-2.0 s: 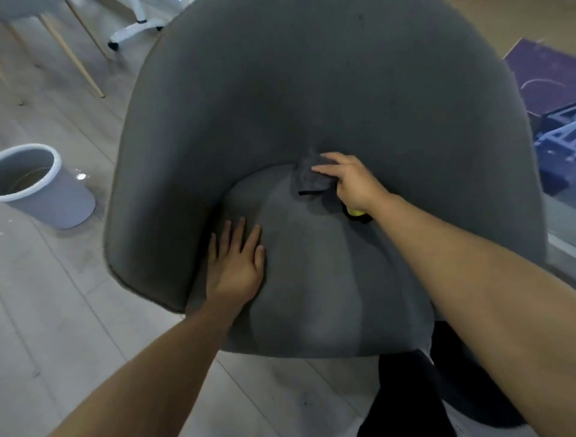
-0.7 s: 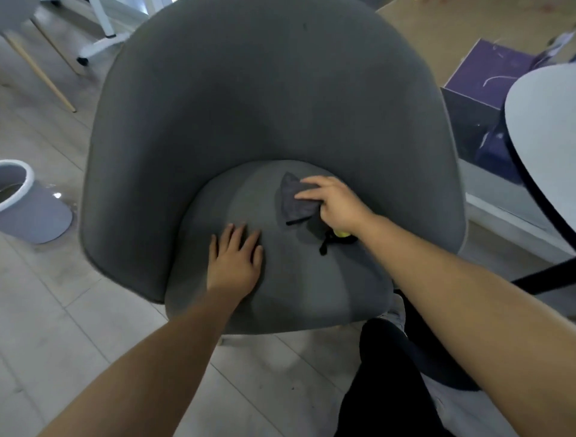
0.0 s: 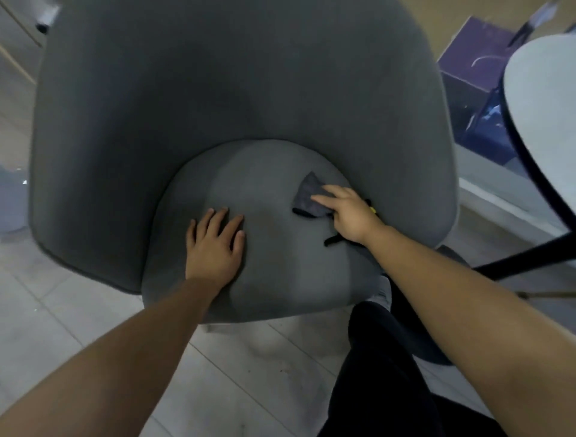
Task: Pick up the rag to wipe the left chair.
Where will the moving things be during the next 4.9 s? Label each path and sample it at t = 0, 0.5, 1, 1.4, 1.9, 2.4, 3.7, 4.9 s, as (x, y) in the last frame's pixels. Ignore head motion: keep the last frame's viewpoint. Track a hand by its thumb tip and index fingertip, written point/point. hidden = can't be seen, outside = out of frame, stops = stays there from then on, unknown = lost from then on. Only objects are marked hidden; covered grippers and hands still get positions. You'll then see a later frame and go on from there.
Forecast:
gray and yellow rag: (320, 202) (257, 321) (163, 260) (106, 205) (111, 177) (141, 227) (165, 167) (164, 57)
left hand: (239, 234)/(237, 221) (200, 328)/(205, 319) (49, 199)/(64, 170) (63, 171)/(54, 128) (64, 179)/(57, 136) (87, 209)/(73, 163) (91, 70)/(80, 28) (107, 20)/outside
right hand: (339, 213)/(317, 198) (270, 329)/(250, 305) (179, 243)/(176, 210) (98, 197)/(126, 167) (102, 172)/(128, 143) (135, 221)/(155, 189) (151, 174)/(170, 148) (150, 78)/(164, 40)

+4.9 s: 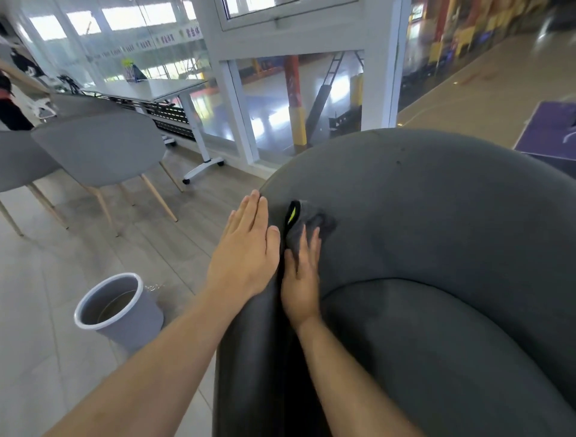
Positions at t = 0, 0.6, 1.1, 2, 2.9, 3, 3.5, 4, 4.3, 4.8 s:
gray and yellow rag: (301, 234) (295, 189) (303, 294) (323, 277) (338, 272) (336, 240) (363, 182) (362, 216) (359, 139) (385, 273)
left hand: (272, 226)/(260, 195) (270, 226)/(261, 196) (276, 228)/(264, 193) (296, 203)/(280, 175) (300, 203)/(280, 177) (306, 198)/(285, 173) (329, 178)/(313, 152) (329, 175)/(312, 152) stops
right hand: (288, 251)/(303, 224) (280, 210)/(291, 177) (292, 310)/(308, 287) (317, 296)/(316, 271) (345, 296)/(333, 261) (346, 263)/(335, 225) (367, 208)/(356, 174) (367, 234)/(360, 206) (360, 150)/(351, 113) (391, 294)/(374, 270)

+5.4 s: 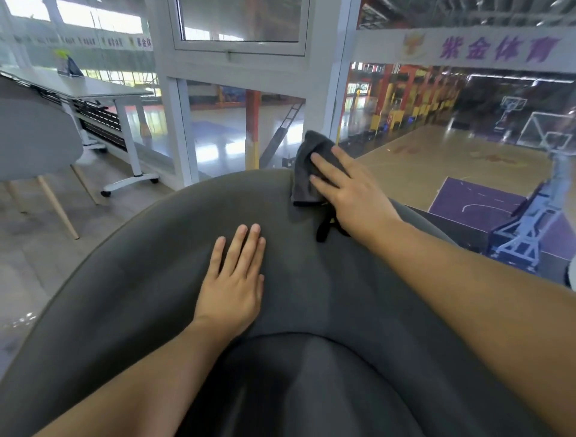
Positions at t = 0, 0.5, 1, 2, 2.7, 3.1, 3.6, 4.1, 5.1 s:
gray and yellow rag: (320, 180) (324, 317) (358, 201) (385, 249) (399, 335) (444, 341) outside outside outside
left hand: (260, 273)/(257, 236) (269, 335)/(272, 301) (283, 276)/(289, 245) (338, 336)/(340, 298) outside/(351, 399) outside outside outside outside
right hand: (336, 194)/(319, 174) (332, 341)/(315, 319) (375, 224)/(360, 207) (397, 264)/(382, 246) (419, 366)/(419, 361) (453, 368)/(446, 352) outside outside outside

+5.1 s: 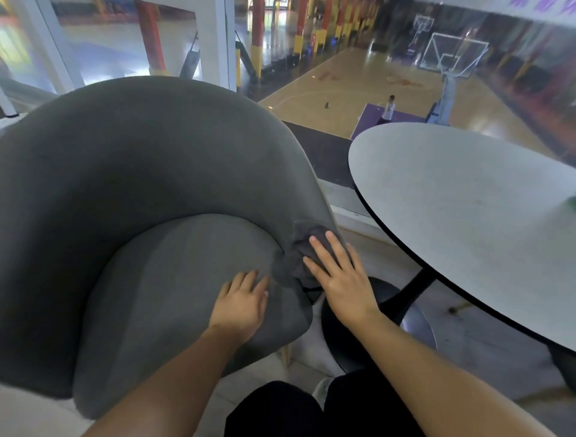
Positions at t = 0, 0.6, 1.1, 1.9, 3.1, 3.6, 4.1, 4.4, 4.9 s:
gray and yellow rag: (311, 258) (315, 230) (307, 185) (223, 103) (160, 97) (186, 96) (32, 131) outside outside
left hand: (263, 296)/(261, 287) (278, 242)/(276, 231) (268, 149)/(268, 140) (126, 90)/(114, 70) (25, 131)/(7, 123) (21, 131)/(8, 124) outside outside outside
right hand: (326, 284)/(310, 254) (311, 254)/(312, 222) (292, 193)/(297, 165) (199, 82)/(206, 68) (134, 65)/(152, 71) (158, 62)/(179, 78) outside/(17, 127) outside outside

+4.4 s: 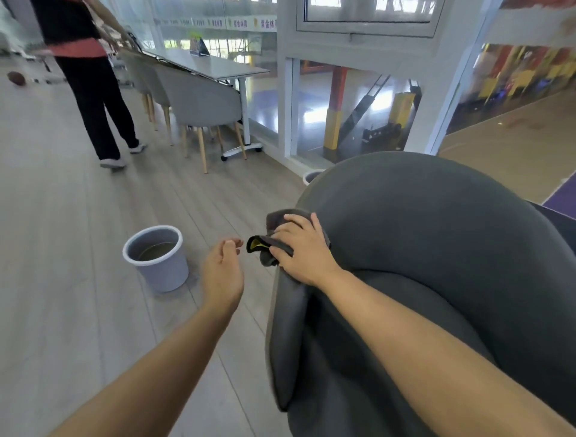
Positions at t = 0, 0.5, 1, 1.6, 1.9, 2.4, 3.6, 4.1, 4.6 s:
gray and yellow rag: (283, 237) (266, 343) (284, 242) (338, 180) (378, 171) (476, 196) outside (542, 248) (438, 188)
left hand: (227, 243)/(245, 240) (217, 300)/(233, 292) (262, 259)/(249, 241) (308, 227)/(285, 208) (309, 224)/(287, 201) (379, 187)/(381, 156) (467, 361)/(483, 330) (396, 238)/(402, 211) (335, 199)/(328, 172)
right hand: (272, 247)/(268, 241) (256, 368)/(247, 351) (276, 241)/(271, 229) (327, 160)/(327, 158) (372, 149)/(375, 144) (479, 174)/(490, 167) (548, 368)/(541, 328) (519, 246)/(513, 211) (434, 188)/(431, 161)

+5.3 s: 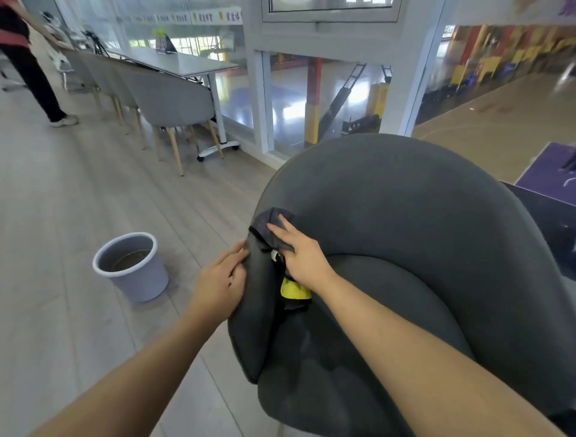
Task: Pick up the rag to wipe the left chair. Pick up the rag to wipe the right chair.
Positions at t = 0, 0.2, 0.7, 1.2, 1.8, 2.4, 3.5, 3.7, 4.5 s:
gray and yellow rag: (283, 256) (268, 300) (301, 348) (304, 395) (328, 411) (316, 431) (272, 346) (318, 350) outside
dark gray upholstered armchair: (378, 270) (378, 270) (378, 270) (378, 270) (378, 270) (378, 270) (388, 266) (392, 255) (453, 245)
left hand: (240, 264)/(249, 250) (208, 281)/(220, 277) (236, 368)/(227, 364) (241, 393)/(246, 384) (302, 406)/(303, 377) (263, 359)/(270, 337) (268, 258)/(289, 249) (292, 270)/(311, 250) (493, 299)/(497, 298)
right hand: (286, 248)/(268, 225) (272, 295)/(248, 274) (315, 342)/(291, 313) (321, 382)/(294, 359) (359, 409)/(334, 375) (337, 408)/(315, 378) (260, 315)/(285, 272) (303, 321)/(320, 273) outside

